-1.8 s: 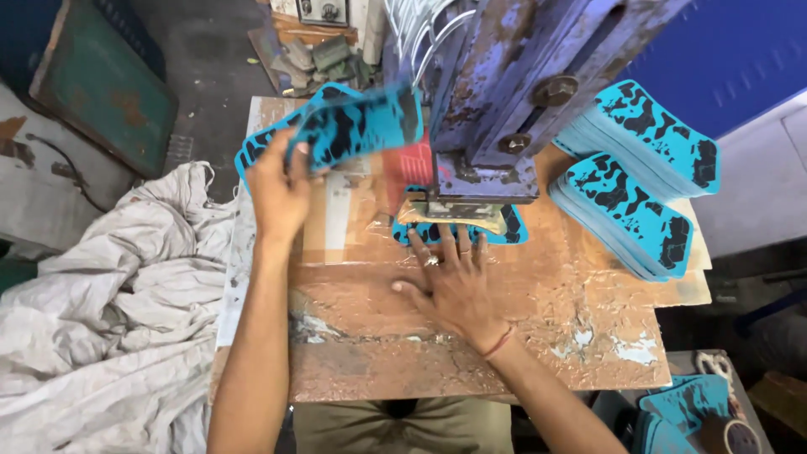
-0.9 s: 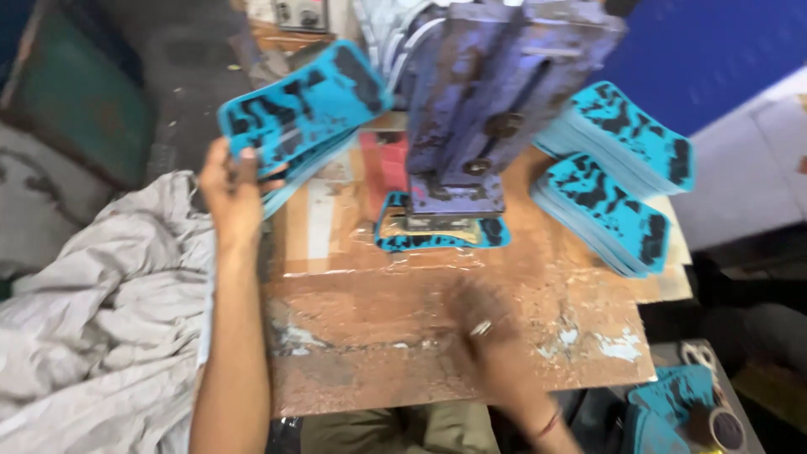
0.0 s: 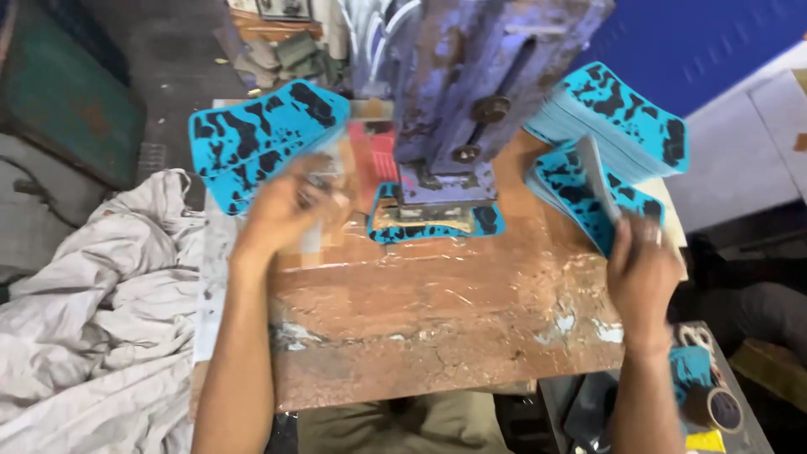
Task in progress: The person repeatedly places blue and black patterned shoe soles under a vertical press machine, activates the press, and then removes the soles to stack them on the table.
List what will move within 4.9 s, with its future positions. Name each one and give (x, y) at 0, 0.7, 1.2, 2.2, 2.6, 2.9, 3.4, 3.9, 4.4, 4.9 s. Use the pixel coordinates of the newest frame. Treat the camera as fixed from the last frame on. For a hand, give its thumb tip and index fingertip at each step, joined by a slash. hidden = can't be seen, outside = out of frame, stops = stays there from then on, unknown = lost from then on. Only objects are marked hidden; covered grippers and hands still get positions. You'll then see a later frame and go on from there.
blue and black patterned sole piece: (436, 223) (442, 227) (358, 182) (274, 107) (275, 130) (276, 129) (277, 137) stops
blue and black patterned sole piece: (601, 187) (446, 305) (452, 287) (438, 227) (438, 227) (438, 227) (438, 227) (439, 218) (407, 223) (307, 125)
blue and black patterned sole piece: hidden (593, 209) (593, 209) (593, 209) (593, 209) (608, 195) (468, 294) (436, 284) (443, 305) (430, 273)
left hand: (340, 204)/(328, 163) (390, 239)/(390, 228) (332, 195)/(339, 202) (224, 149)/(238, 144) (237, 161)/(229, 166) (238, 162)/(194, 148) (359, 221)/(355, 188) (389, 237)/(387, 205) (366, 233)/(377, 212) (256, 152)/(258, 142)
right hand: (619, 227)/(618, 223) (392, 395)/(403, 330) (407, 374)/(412, 313) (419, 352)/(421, 305) (548, 250)/(575, 215) (585, 235)/(607, 209) (483, 330)/(486, 293) (473, 327)/(450, 314) (465, 345)/(451, 318) (388, 343)/(407, 280)

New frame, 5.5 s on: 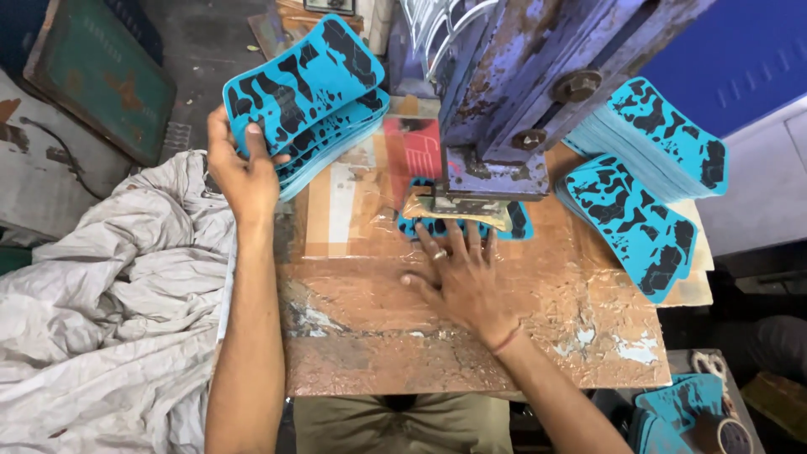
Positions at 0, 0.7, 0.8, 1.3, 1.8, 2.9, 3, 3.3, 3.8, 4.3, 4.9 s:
blue and black patterned sole piece: (304, 88) (303, 83) (300, 81) (320, 101) (332, 106) (308, 141) (305, 146) (299, 155) (325, 133) (301, 143) (301, 143)
blue and black patterned sole piece: (629, 223) (629, 223) (629, 223) (629, 223) (629, 223) (629, 223) (629, 223) (629, 223) (629, 223) (630, 213) (476, 288)
stack of blue and black sole pieces: (315, 141) (315, 141) (315, 141) (322, 120) (333, 120) (397, 306) (393, 296) (300, 161) (327, 148) (309, 156) (309, 156)
left hand: (250, 123)/(239, 101) (243, 116)/(235, 97) (240, 114)/(234, 93) (294, 138)/(249, 140) (302, 149)/(257, 117) (371, 333)/(346, 274) (361, 315)/(338, 271) (256, 160)/(252, 157) (313, 158)/(257, 71) (308, 189)/(286, 108) (302, 181)/(282, 82)
right hand: (404, 280)/(420, 226) (447, 345)/(453, 307) (445, 344)/(452, 306) (443, 339)/(452, 303) (444, 333)/(454, 297) (422, 322)/(438, 270) (440, 320)/(461, 270) (480, 337)/(496, 305) (499, 339)/(514, 310) (620, 234)/(626, 224) (450, 312)/(466, 294)

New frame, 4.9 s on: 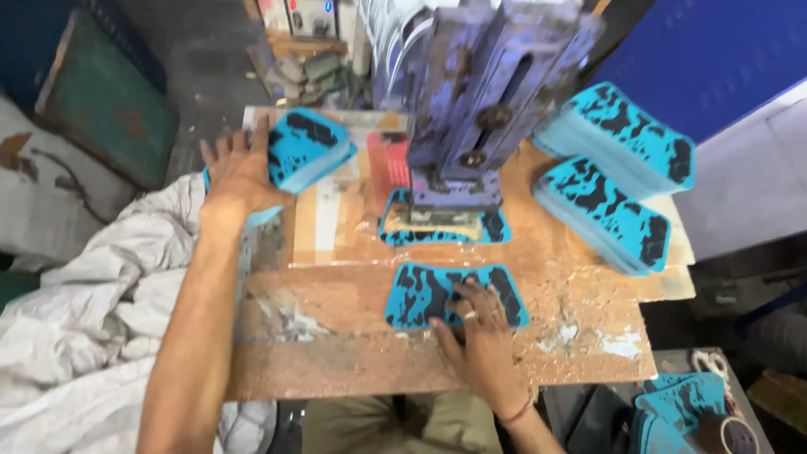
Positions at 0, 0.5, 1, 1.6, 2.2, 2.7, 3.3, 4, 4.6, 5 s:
blue and black patterned sole piece: (445, 227) (443, 230) (365, 198) (306, 124) (286, 128) (289, 152) (273, 167) (273, 167) hidden hidden
blue and black patterned sole piece: (455, 296) (452, 304) (449, 283) (441, 234) (441, 234) (441, 234) (442, 232) (346, 174) (314, 127) (304, 125)
blue and black patterned sole piece: (608, 209) (608, 209) (608, 209) (608, 209) (608, 209) (533, 260) (455, 301) (442, 234) stops
left hand: (289, 204)/(265, 113) (395, 248)/(382, 204) (334, 212)/(340, 199) (246, 162)/(256, 161) (233, 168)/(240, 163) (267, 169)/(239, 152) (391, 245)/(373, 213) (293, 187)/(292, 181) (249, 170)/(245, 158) (240, 169)/(235, 159)
right hand: (434, 321)/(449, 303) (428, 334)/(441, 312) (399, 368)/(413, 304) (395, 307)/(404, 258) (485, 318)/(494, 275) (565, 294)/(569, 269) (438, 333)/(449, 301) (391, 290)/(405, 237) (416, 352)/(422, 300) (438, 354)/(443, 307)

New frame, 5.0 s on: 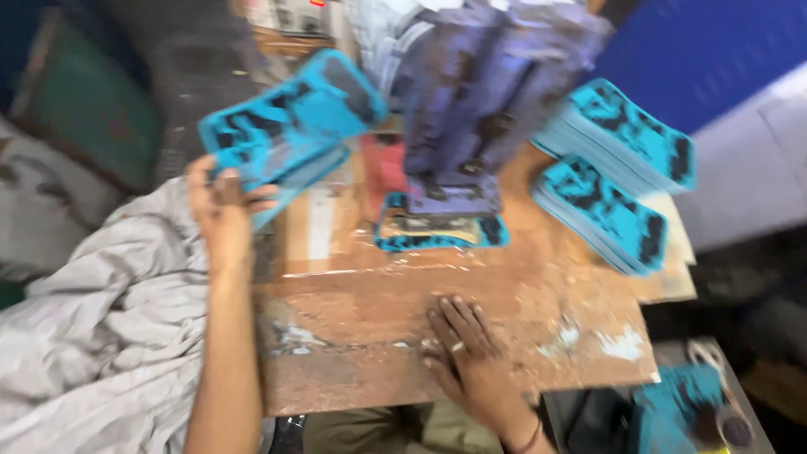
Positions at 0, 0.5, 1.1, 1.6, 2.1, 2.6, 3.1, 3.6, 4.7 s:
blue and black patterned sole piece: (293, 121) (263, 147) (271, 153) (271, 153) hidden hidden hidden hidden hidden
blue and black patterned sole piece: (441, 232) (441, 232) (439, 233) (412, 252) (280, 136) (283, 153) (273, 157) (253, 157) (253, 157)
blue and black patterned sole piece: (605, 209) (576, 242) (456, 298) (461, 310) (441, 236) (444, 232) (444, 232) (444, 232) (312, 154)
blue and black patterned sole piece: hidden (605, 214) (605, 214) (605, 214) (605, 214) (605, 214) (601, 205) (469, 303) (440, 234)
left hand: (226, 169)/(221, 157) (208, 181)/(188, 160) (379, 248)/(359, 200) (361, 240)/(367, 224) (220, 175)/(219, 164) (211, 186)/(207, 180) (196, 187)/(186, 187) (275, 173)/(246, 150) (268, 180)/(269, 170)
right hand: (435, 357)/(440, 309) (591, 274)/(588, 247) (446, 323)/(457, 296) (405, 396)/(420, 331) (378, 294)/(393, 242) (427, 362)/(435, 316) (587, 234)/(615, 202) (449, 332)/(463, 303) (383, 290)/(398, 238)

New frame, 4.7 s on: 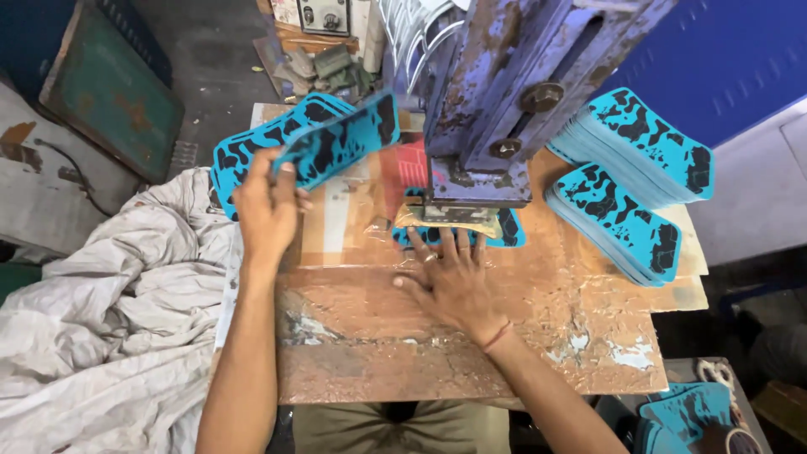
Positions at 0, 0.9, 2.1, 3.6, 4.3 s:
blue and black patterned sole piece: (337, 141) (299, 113) (292, 142) hidden hidden
blue and black patterned sole piece: (458, 228) (455, 225) (463, 225) (301, 139) (302, 128)
blue and black patterned sole piece: (617, 217) (617, 217) (463, 321) (470, 270) (455, 222)
left hand: (291, 166)/(292, 156) (244, 160)/(236, 145) (411, 236)/(392, 186) (257, 161)/(239, 146) (315, 173)/(262, 117)
right hand: (398, 282)/(415, 230) (444, 346)/(451, 298) (454, 359)/(463, 321) (414, 342)/(427, 282) (411, 311)/(425, 258)

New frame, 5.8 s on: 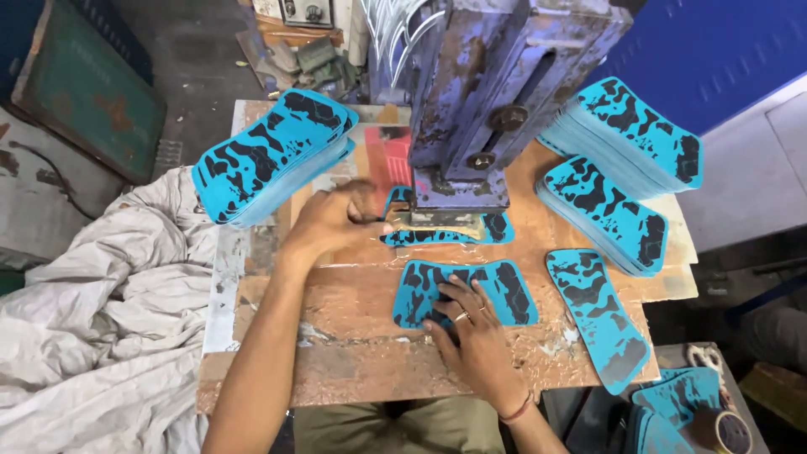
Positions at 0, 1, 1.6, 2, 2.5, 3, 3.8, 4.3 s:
blue and black patterned sole piece: (448, 227) (327, 123) (309, 98) (304, 96) (272, 130) (248, 146) (248, 146) hidden
blue and black patterned sole piece: (598, 318) (598, 318) (598, 318) (598, 318) (526, 275) (453, 293) (443, 220) (441, 226)
blue and black patterned sole piece: (464, 294) (440, 221) (444, 221) (444, 221) (444, 221) (443, 221) (327, 123) (315, 100)
left hand: (383, 234)/(368, 192) (294, 144)/(298, 131) (263, 135)/(268, 119) (255, 131)/(254, 112) (234, 144)/(170, 94) (391, 235)/(374, 188) (283, 140)/(281, 121) (258, 135)/(261, 127)
right hand: (427, 325)/(437, 306) (380, 282)/(391, 227) (415, 355)/(422, 304) (497, 322)/(513, 293) (535, 308)/(538, 288) (424, 328)/(431, 303) (383, 279)/(398, 224) (416, 348)/(422, 298)

